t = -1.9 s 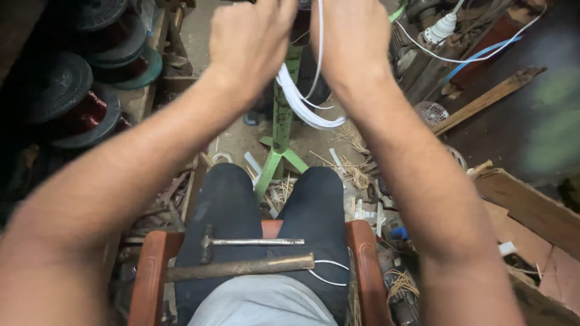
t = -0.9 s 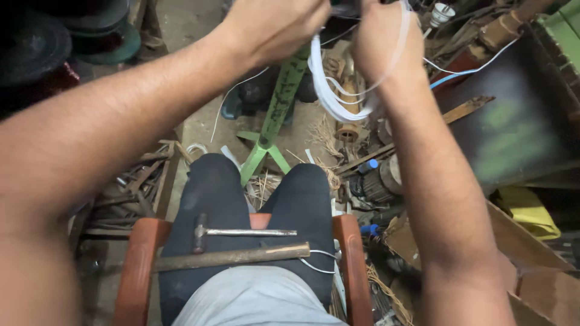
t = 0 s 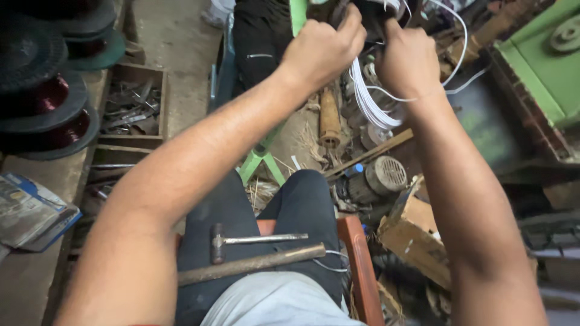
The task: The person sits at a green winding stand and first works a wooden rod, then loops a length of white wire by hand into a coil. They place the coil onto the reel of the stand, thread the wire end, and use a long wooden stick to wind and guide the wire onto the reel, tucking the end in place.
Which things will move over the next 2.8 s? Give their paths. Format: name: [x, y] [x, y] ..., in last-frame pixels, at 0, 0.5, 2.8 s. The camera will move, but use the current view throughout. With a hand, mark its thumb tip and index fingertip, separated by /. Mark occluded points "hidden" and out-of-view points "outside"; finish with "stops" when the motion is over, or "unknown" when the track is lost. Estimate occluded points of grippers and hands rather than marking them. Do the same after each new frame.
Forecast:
coil of white wire: [372, 98] [361, 96] [345, 88]
left hand: [349, 40]/[350, 28] [337, 35]/[349, 24] unknown
right hand: [389, 45]/[388, 26] [392, 40]/[387, 26] [342, 15]/[328, 32]

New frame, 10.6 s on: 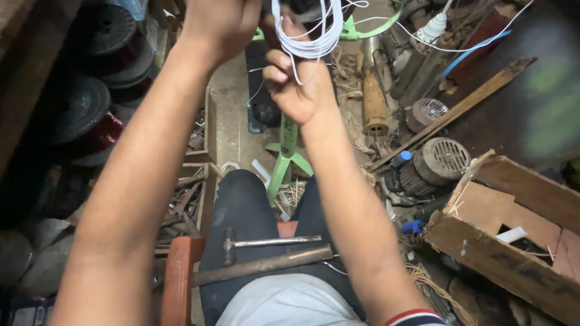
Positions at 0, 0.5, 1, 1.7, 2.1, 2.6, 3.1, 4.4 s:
coil of white wire: [308, 34] [311, 36] [309, 57] [288, 46] [282, 38] [298, 36] [289, 48] [317, 39]
right hand: [292, 22]/[285, 17] [320, 65]/[318, 64] [303, 71]/[309, 34] [281, 74]/[286, 36] [269, 44]/[283, 42] [294, 56]/[299, 49] [290, 58]/[296, 52] [345, 16]/[353, 16]

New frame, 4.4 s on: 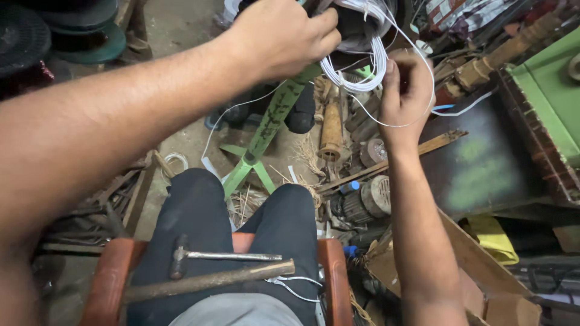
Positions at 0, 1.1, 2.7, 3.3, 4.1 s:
coil of white wire: [355, 72] [348, 77] [343, 54] [333, 49] [361, 42]
left hand: [309, 48]/[321, 34] [324, 53]/[321, 40] [332, 28]/[339, 6] [321, 45]/[323, 34] [337, 56]/[350, 33]
right hand: [389, 63]/[395, 65] [376, 60]/[380, 50] [380, 50]/[381, 54] [358, 63]/[360, 45] [372, 70]/[371, 29]

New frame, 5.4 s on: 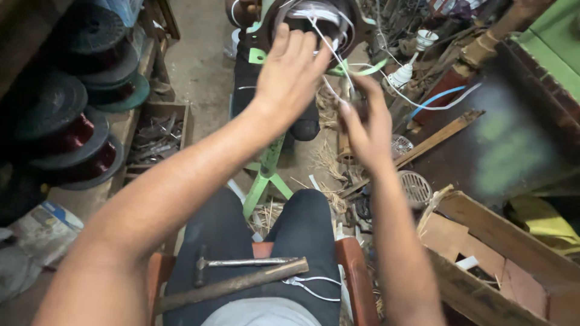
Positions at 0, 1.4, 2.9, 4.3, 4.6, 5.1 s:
coil of white wire: [330, 42] [337, 42] [329, 29] [312, 43] [315, 43] [321, 44]
left hand: [316, 66]/[320, 35] [213, 60]/[207, 56] unknown
right hand: [342, 108]/[352, 85] [288, 227]/[286, 218] [344, 47]/[339, 24] [352, 40]/[348, 35] unknown

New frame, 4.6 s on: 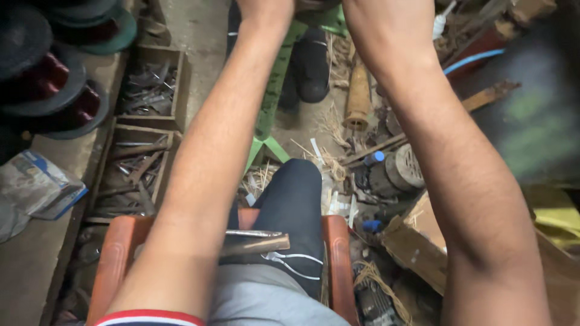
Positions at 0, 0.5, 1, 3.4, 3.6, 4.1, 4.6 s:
round metal motor stator housing: [315, 9] [315, 9] [315, 9] hidden hidden outside outside

